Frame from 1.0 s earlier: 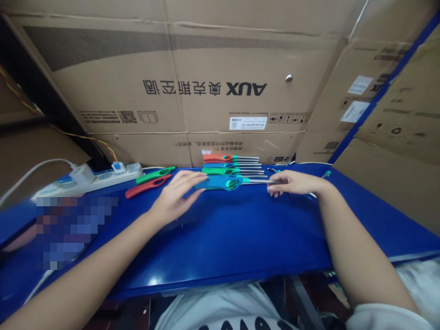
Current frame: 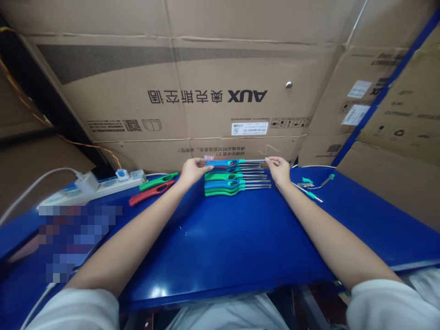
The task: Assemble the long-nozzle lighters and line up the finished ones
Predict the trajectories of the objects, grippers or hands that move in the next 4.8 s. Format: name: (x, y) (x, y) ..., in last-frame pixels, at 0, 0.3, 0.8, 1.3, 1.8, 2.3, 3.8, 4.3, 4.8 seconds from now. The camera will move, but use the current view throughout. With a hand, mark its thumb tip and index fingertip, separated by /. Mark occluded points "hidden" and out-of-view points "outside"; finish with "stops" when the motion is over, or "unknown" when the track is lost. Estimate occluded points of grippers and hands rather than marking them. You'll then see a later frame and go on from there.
red lighter shell half: (151, 193) (151, 193) (151, 193) (151, 193) (151, 193) (151, 193) (156, 197) (163, 197) (171, 200)
red lighter shell half: (151, 191) (151, 191) (151, 191) (151, 191) (151, 191) (151, 191) (156, 194) (163, 193) (171, 197)
left hand: (214, 168)/(208, 163) (212, 169)/(206, 166) (212, 170)/(206, 166) (212, 171)/(206, 167) (212, 170)/(206, 167) (213, 169)/(206, 168) (146, 203)/(150, 197) (165, 204)/(151, 207) (165, 204)/(164, 203)
right hand: (263, 156)/(266, 159) (264, 159)/(262, 161) (265, 166)/(260, 165) (259, 164)/(261, 161) (263, 169)/(264, 169) (263, 169)/(263, 170) (248, 174)/(248, 175) (243, 181)/(244, 182) (238, 190)/(233, 186)

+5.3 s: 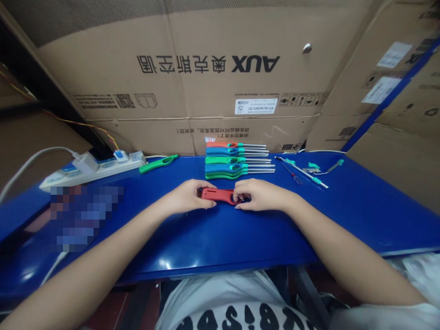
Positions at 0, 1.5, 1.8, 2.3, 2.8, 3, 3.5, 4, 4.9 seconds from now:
red lighter shell half: (221, 197) (237, 211) (233, 208) (221, 203) (219, 204) (217, 204) (217, 204) (220, 204) (221, 201)
metal nozzle with teal tip and wires: (309, 176) hidden (309, 174) (296, 148) (256, 170) (253, 172) (247, 190) (251, 189) (251, 195)
left hand: (216, 207)/(218, 195) (224, 215)/(225, 208) (220, 212)/(221, 207) (210, 210)/(209, 204) (213, 207)/(210, 200) (217, 196)/(216, 179) (215, 184)/(216, 182) (220, 197)/(222, 193) (216, 209)/(218, 203)

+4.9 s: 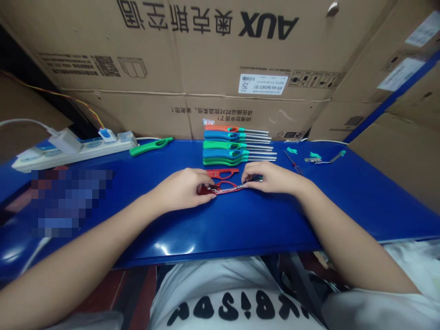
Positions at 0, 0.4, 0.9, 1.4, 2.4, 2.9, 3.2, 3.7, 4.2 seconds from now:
left hand: (213, 196)/(216, 190) (211, 193)/(215, 191) (211, 194)/(214, 192) (211, 187)/(214, 188) (211, 187)/(212, 193) (211, 187)/(208, 193) (214, 193)/(210, 190) (221, 195)/(225, 187) (224, 195)/(227, 190)
right hand: (244, 186)/(244, 186) (248, 184)/(249, 189) (247, 185)/(243, 187) (232, 191)/(233, 188) (235, 191)/(235, 190) (234, 192)/(235, 191) (230, 190)/(237, 192) (230, 184)/(235, 187) (229, 186)/(238, 190)

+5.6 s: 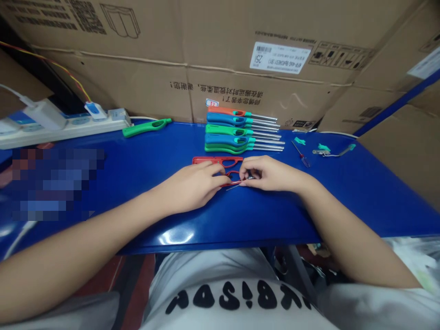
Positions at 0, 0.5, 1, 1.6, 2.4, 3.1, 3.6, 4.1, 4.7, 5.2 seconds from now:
right hand: (243, 184)/(243, 182) (242, 185)/(245, 184) (241, 183)/(240, 184) (242, 180)/(241, 183) (242, 182)/(239, 185) (247, 184)/(239, 183) (248, 183)/(237, 185) (246, 186)/(237, 185) (243, 188)/(232, 185) (243, 180)/(234, 181)

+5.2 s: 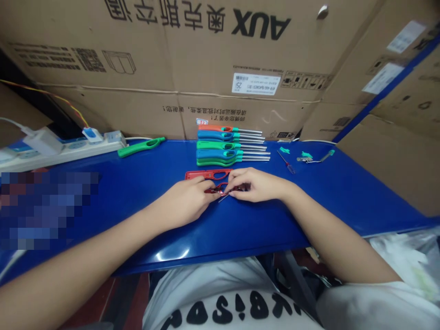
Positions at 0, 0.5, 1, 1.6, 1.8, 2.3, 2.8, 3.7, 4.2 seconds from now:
metal nozzle with teal tip and wires: (245, 188) (257, 188) stops
teal plastic trigger: (285, 150) (285, 150) (285, 144) (243, 180) (244, 181) (230, 187) (223, 190) stops
right hand: (234, 191)/(226, 193) (286, 152)/(285, 148) (285, 146)/(284, 148) (243, 179)/(248, 172) (248, 183)/(250, 178) (238, 187)/(237, 189) (230, 191)/(231, 194) stops

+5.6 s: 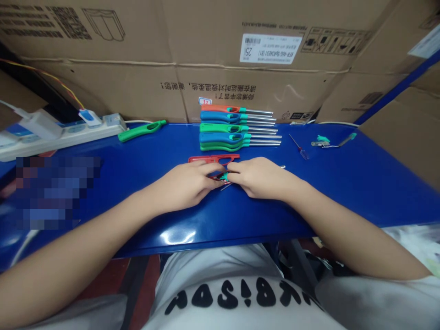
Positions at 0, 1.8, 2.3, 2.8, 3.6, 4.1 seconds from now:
clear lighter gas tank: (320, 144) (320, 144) (320, 144) (327, 138) (223, 174) (206, 151)
metal nozzle with teal tip and wires: (344, 141) (345, 144) (340, 149) (351, 151) stops
left hand: (213, 186)/(227, 188) (211, 183)/(225, 184) (212, 182)/(220, 185) (213, 182)/(222, 184) (226, 180)/(230, 163) (203, 147)/(203, 157)
right hand: (238, 181)/(233, 183) (337, 147)/(334, 146) (326, 151)/(326, 150) (312, 135)/(318, 136) (220, 180)/(223, 179) (234, 180)/(229, 175)

